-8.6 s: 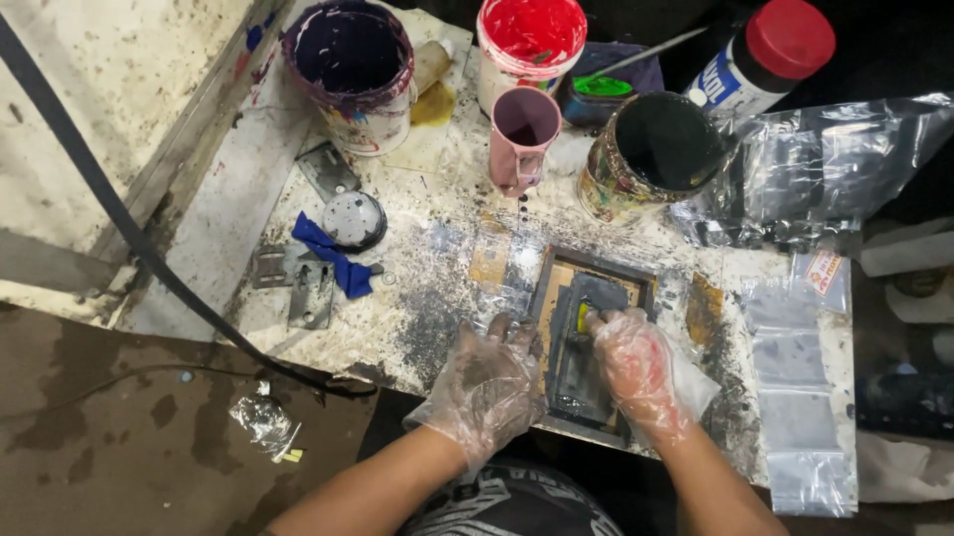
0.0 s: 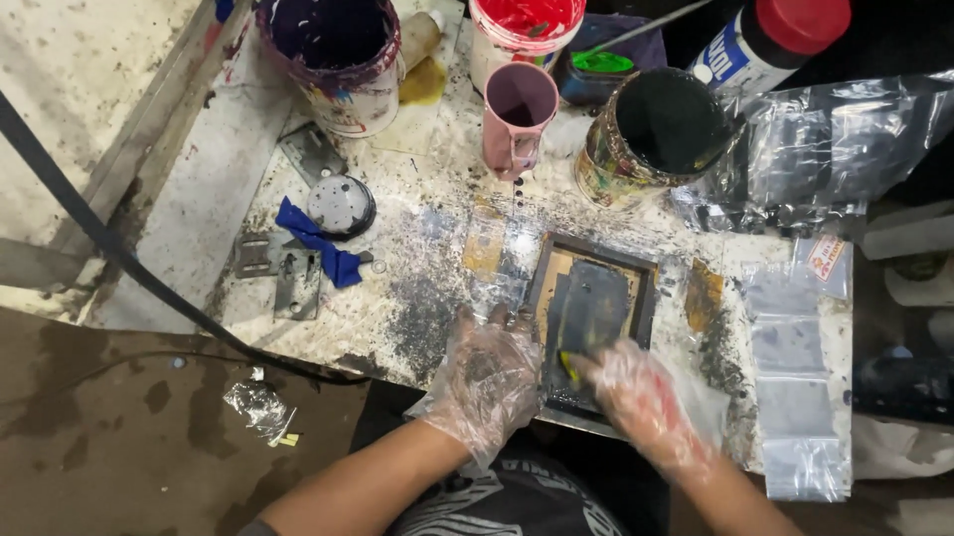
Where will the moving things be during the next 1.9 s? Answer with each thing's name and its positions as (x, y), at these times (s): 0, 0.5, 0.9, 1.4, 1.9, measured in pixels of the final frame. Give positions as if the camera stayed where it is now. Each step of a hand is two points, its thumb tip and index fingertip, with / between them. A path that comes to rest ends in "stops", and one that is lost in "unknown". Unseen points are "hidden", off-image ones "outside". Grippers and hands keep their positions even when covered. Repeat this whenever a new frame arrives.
small wooden screen-printing frame: (589, 331) (589, 336) (589, 330) (595, 337) (617, 348)
small yellow squeegee: (574, 366) (586, 302) (570, 392) (573, 414) (607, 423)
left hand: (474, 362)/(498, 319) (512, 400)/(523, 340) (493, 378)/(516, 328) (461, 316)/(510, 306) (587, 365)/(545, 355)
right hand: (591, 359)/(567, 348) (613, 312)/(588, 306) (615, 407)/(575, 377) (572, 438)/(572, 404) (648, 468)/(655, 417)

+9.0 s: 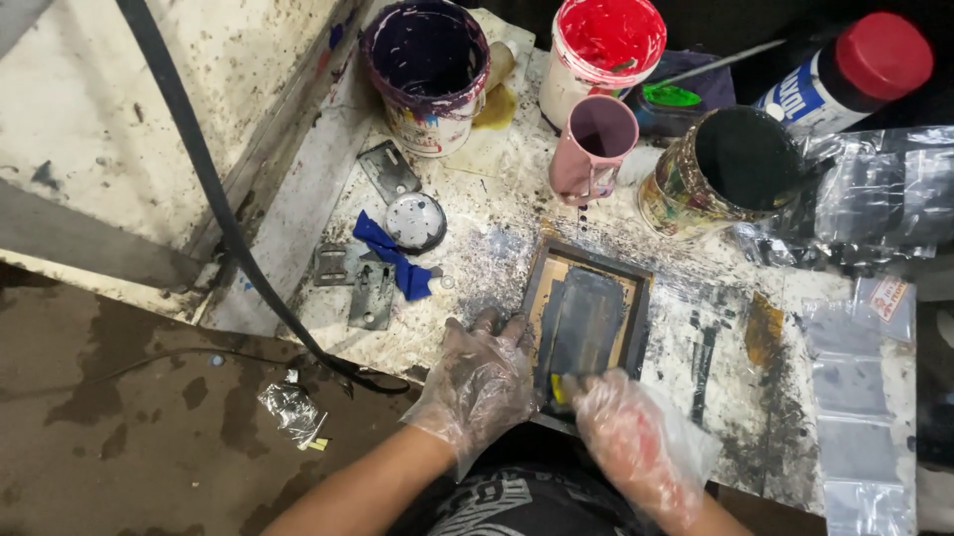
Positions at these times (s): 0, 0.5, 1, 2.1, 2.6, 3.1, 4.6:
small yellow squeegee: (562, 389) (571, 337) (576, 292) (587, 408) (561, 364) (584, 277) (567, 373)
left hand: (518, 380)/(526, 330) (502, 367)/(518, 328) (528, 407)/(528, 336) (530, 385)/(529, 342) (534, 388)/(529, 339) (532, 385)/(524, 342) (534, 399)/(533, 336)
right hand: (613, 374)/(586, 352) (586, 335)/(580, 350) (589, 298)/(580, 290) (619, 375)/(599, 366) (598, 346)/(561, 352) (598, 273)/(599, 294) (620, 369)/(595, 351)

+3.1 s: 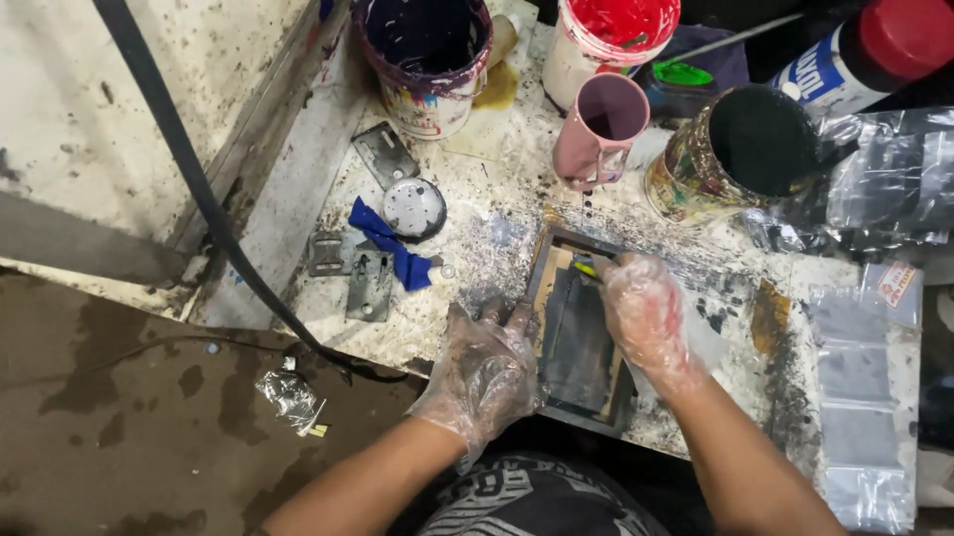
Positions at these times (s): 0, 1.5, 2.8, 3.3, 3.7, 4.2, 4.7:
small yellow squeegee: (587, 268) (570, 367) (600, 271) (559, 389) (556, 399) (559, 400) (567, 404)
left hand: (536, 382)/(527, 337) (538, 397)/(536, 331) (557, 407)/(542, 325) (553, 398)/(544, 326) (506, 331)/(513, 304) (515, 352)/(500, 346) (474, 330)/(544, 317)
right hand: (602, 266)/(603, 287) (624, 364)/(600, 346) (634, 283)/(595, 272) (622, 387)/(570, 368) (592, 418)/(564, 389) (565, 453)/(571, 389) (785, 461)/(772, 432)

